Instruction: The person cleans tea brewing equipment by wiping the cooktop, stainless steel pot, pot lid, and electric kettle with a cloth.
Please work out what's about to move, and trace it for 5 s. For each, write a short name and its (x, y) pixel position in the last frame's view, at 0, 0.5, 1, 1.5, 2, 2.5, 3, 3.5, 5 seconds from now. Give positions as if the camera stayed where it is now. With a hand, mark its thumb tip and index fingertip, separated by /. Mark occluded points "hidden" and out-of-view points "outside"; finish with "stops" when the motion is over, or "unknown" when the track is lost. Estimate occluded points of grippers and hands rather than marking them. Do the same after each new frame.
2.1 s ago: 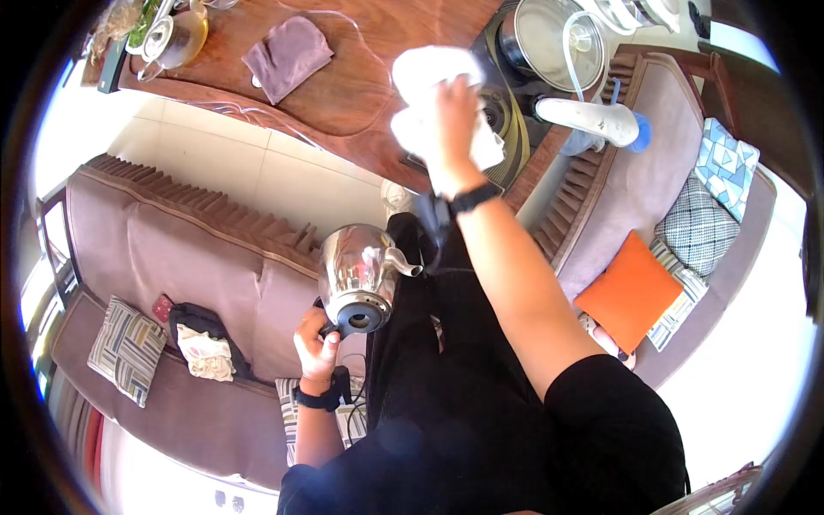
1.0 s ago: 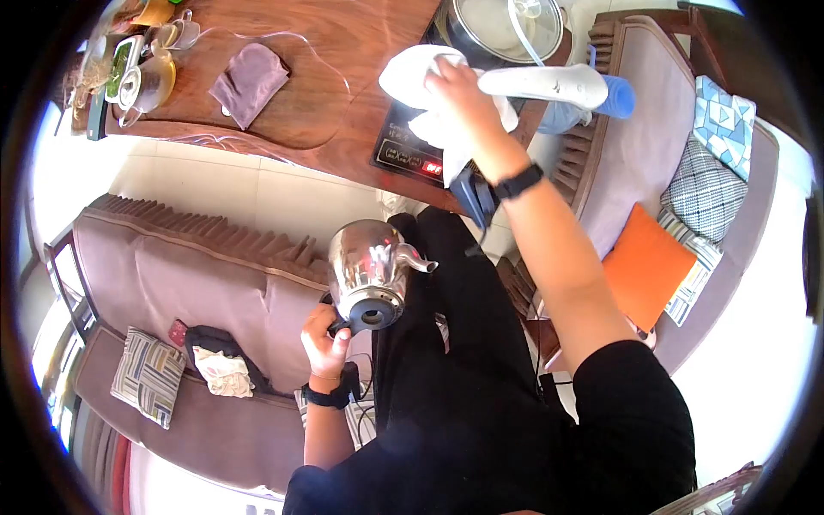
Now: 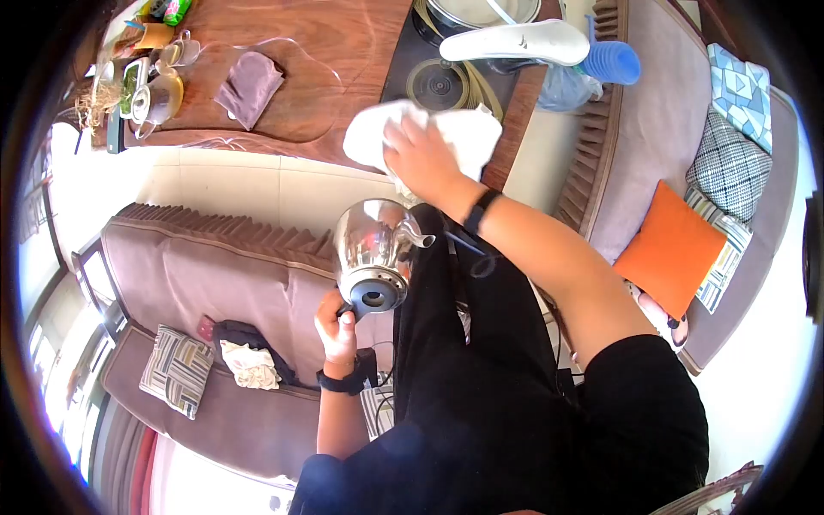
stainless steel kettle: (376, 252) (376, 244) (389, 232) (388, 234) (383, 229) (381, 213) (376, 208) (435, 125) (486, 104)
white cloth: (422, 139) (544, 166) (465, 230) (474, 219) (473, 231) (480, 211) (506, 119) (504, 198) (534, 166)
left hand: (350, 312)/(348, 311) (346, 305)/(346, 306) (352, 296)/(347, 300) (357, 298)/(346, 300) (347, 293)/(351, 278) (340, 282)/(348, 267) (326, 281)/(340, 259) (392, 191)/(360, 194) (411, 124)/(418, 154)
right hand: (396, 159)/(395, 149) (553, 183)/(552, 163) (479, 253)/(458, 231) (485, 221)/(476, 162) (489, 235)/(475, 176) (491, 213)/(487, 156) (510, 118)/(517, 89) (519, 220)/(510, 181) (540, 188)/(549, 150)

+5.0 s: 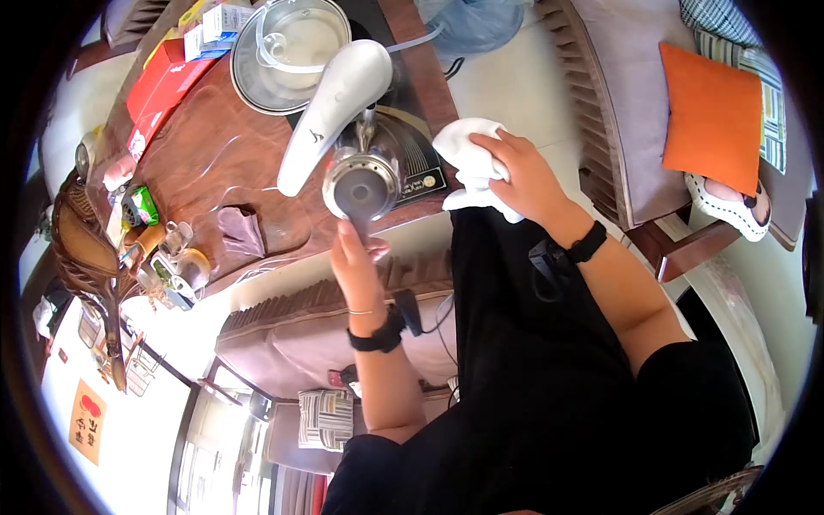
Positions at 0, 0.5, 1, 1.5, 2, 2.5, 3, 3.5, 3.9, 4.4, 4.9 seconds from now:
stainless steel kettle: (363, 174) (348, 170) (352, 151) (341, 172) (307, 185) (241, 243) stops
white cloth: (472, 162) (486, 156) (483, 151) (487, 158) (484, 150) (487, 128) (338, 87) (300, 194) (342, 86) (345, 78) (323, 117)
silver swivel faucet arm: (333, 113) (333, 113) (333, 113) (333, 113) (333, 113) (333, 113) (330, 140) (342, 99) (325, 142) (334, 138) (325, 161)
left hand: (334, 222)/(364, 228) (334, 222)/(376, 200) (357, 184)/(386, 161) (381, 187)/(397, 177) (377, 160)/(399, 150) (406, 202)/(387, 199) (325, 189)/(297, 172) (314, 198)/(295, 177) (325, 187)/(291, 173) (336, 182)/(302, 169) (333, 183)/(301, 168)
right hand: (495, 178)/(477, 137) (511, 172)/(490, 129) (509, 168)/(486, 123) (511, 170)/(489, 129) (507, 162)/(484, 121) (524, 135)/(488, 64) (383, 129)/(327, 60) (333, 231)/(282, 200) (409, 122)/(327, 60) (399, 113)/(326, 51) (375, 153)/(303, 110)

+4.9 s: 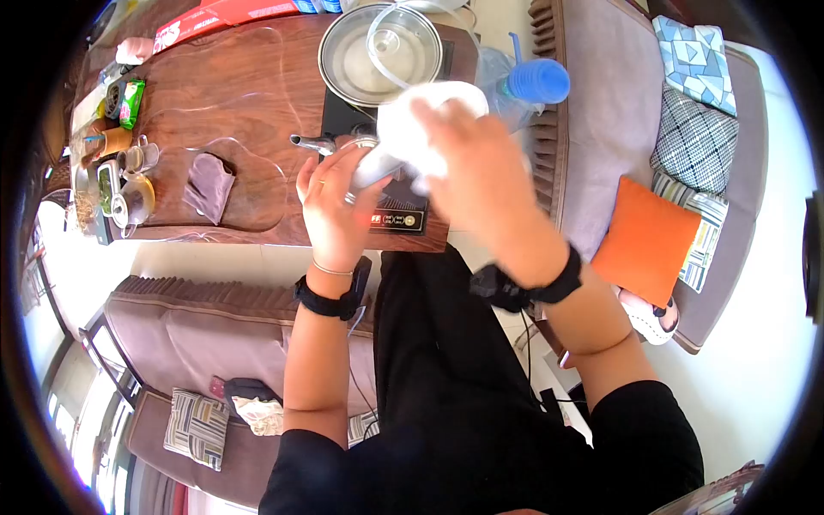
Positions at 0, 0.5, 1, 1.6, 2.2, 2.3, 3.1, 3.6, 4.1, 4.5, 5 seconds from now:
white cloth: (422, 126) (386, 167) (375, 205) (480, 169) (363, 185) (358, 188) (503, 158) (379, 185) (438, 131) (456, 114) (510, 136)
silver swivel faucet arm: (384, 160) (440, 119) (426, 136) (411, 142) (434, 129) (432, 128) (421, 147) (439, 123) (418, 170) (419, 163) (425, 138)
left hand: (378, 180)/(362, 153) (383, 178)/(368, 157) (330, 226)/(355, 136) (330, 222)/(373, 145) (371, 195)/(352, 130) (370, 196)/(349, 129) (394, 188)/(396, 149) (405, 194)/(395, 163) (422, 187)/(406, 164) (412, 181)/(400, 154) (380, 179)/(383, 161)
right hand: (438, 175)/(418, 111) (398, 213)/(374, 160) (388, 255)/(350, 210) (488, 199)/(481, 121) (394, 229)/(359, 182) (394, 229)/(357, 186) (535, 164)/(523, 101) (424, 206)/(377, 186) (476, 164)/(428, 130) (494, 146)/(447, 109) (530, 134)/(533, 88)

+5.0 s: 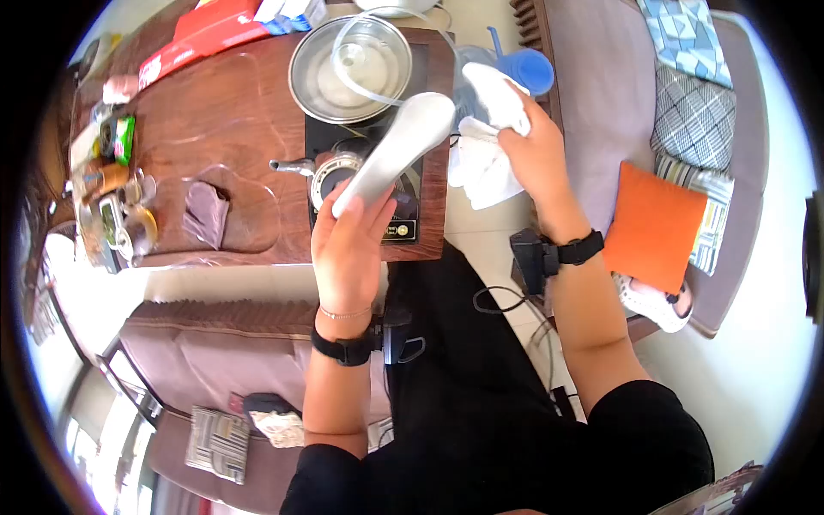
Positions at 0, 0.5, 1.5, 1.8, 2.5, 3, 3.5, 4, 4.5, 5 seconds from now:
white cloth: (489, 135) (465, 132) (469, 160) (471, 130) (463, 142) (455, 64) (444, 187) (390, 268) (395, 263) (450, 235)
silver swivel faucet arm: (397, 149) (424, 131) (417, 128) (415, 129) (414, 124) (399, 152) stops
left hand: (351, 198)/(355, 179) (448, 154)/(453, 86) (440, 142)/(453, 85) (437, 143)/(451, 84) (439, 143)/(450, 85) (580, 299)/(605, 295) (490, 440)/(592, 439) (452, 490)/(537, 498) (257, 378)/(273, 395) (405, 300)/(403, 307)
right hand: (509, 131)/(507, 82) (459, 179)/(484, 119) (456, 162)/(455, 136) (435, 126)/(430, 102) (438, 161)/(424, 153) (453, 69)/(435, 41) (447, 203)/(429, 177) (363, 281)/(350, 261) (382, 280)/(362, 267) (448, 231)/(449, 199)

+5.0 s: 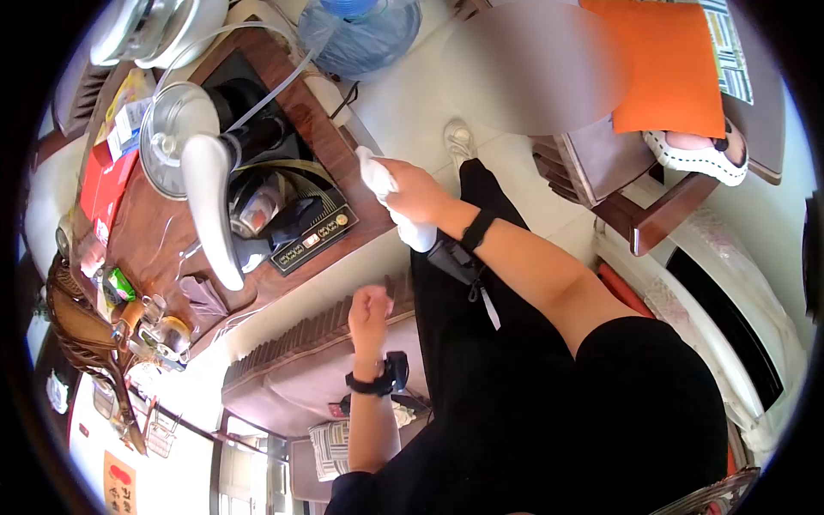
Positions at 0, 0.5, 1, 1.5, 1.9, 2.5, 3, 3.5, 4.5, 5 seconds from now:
white cloth: (393, 196) (397, 202) (438, 147) (377, 144) (369, 149) (358, 124) (369, 142) (509, 38) hidden outside
translucent water hose: (178, 62) (178, 62) (178, 62) (178, 62) (178, 62) (178, 62) (178, 62) (178, 62) (178, 62) (183, 124)
left hand: (378, 289)/(384, 294) (388, 230)/(385, 239) (395, 222)/(396, 244) (404, 249)/(391, 248) (410, 250)/(389, 253) (411, 253)/(388, 252) (412, 234)/(390, 244) (420, 226)/(397, 231) (381, 183)/(390, 192) (250, 105)/(257, 111)
right hand: (387, 194)/(371, 160) (403, 214)/(387, 198) (439, 143)/(424, 119) (379, 152)/(369, 127) (388, 175)/(364, 138) (366, 131)/(355, 113) (375, 148)/(358, 132) (521, 39)/(464, 14) unknown

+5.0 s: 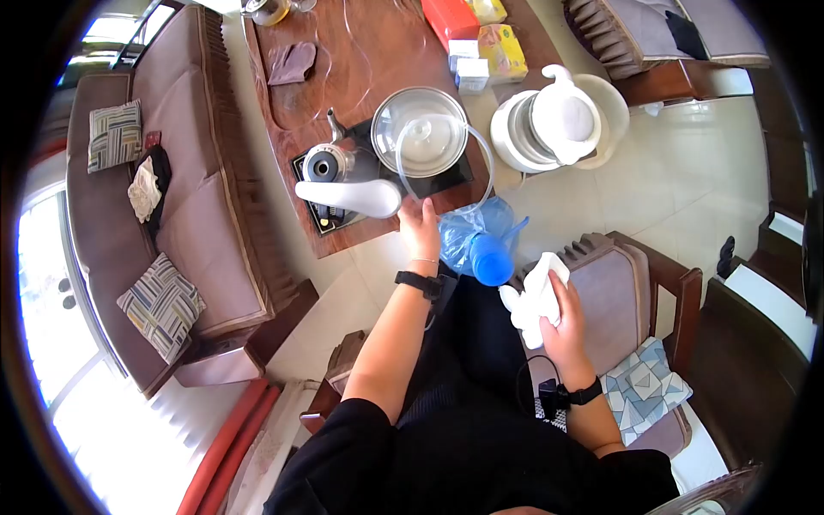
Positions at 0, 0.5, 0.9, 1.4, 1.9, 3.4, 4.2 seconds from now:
white cloth: (536, 296) (519, 280) (558, 250) (583, 297) (578, 295) (584, 285) (475, 148)
translucent water hose: (444, 118) (468, 109) (462, 181) (441, 234) (468, 206) (497, 253) (497, 253)
left hand: (424, 198)/(420, 194) (451, 175)/(449, 164) (441, 237)/(444, 233) (450, 250)/(451, 248) (447, 247)/(441, 241) (449, 292)/(455, 268) (413, 154)/(394, 151)
right hand: (545, 315)/(550, 274) (532, 294)/(533, 252) (571, 260)/(577, 231) (594, 302)/(612, 282) (587, 300)/(603, 281) (595, 289)/(611, 268) (460, 124)/(478, 90)

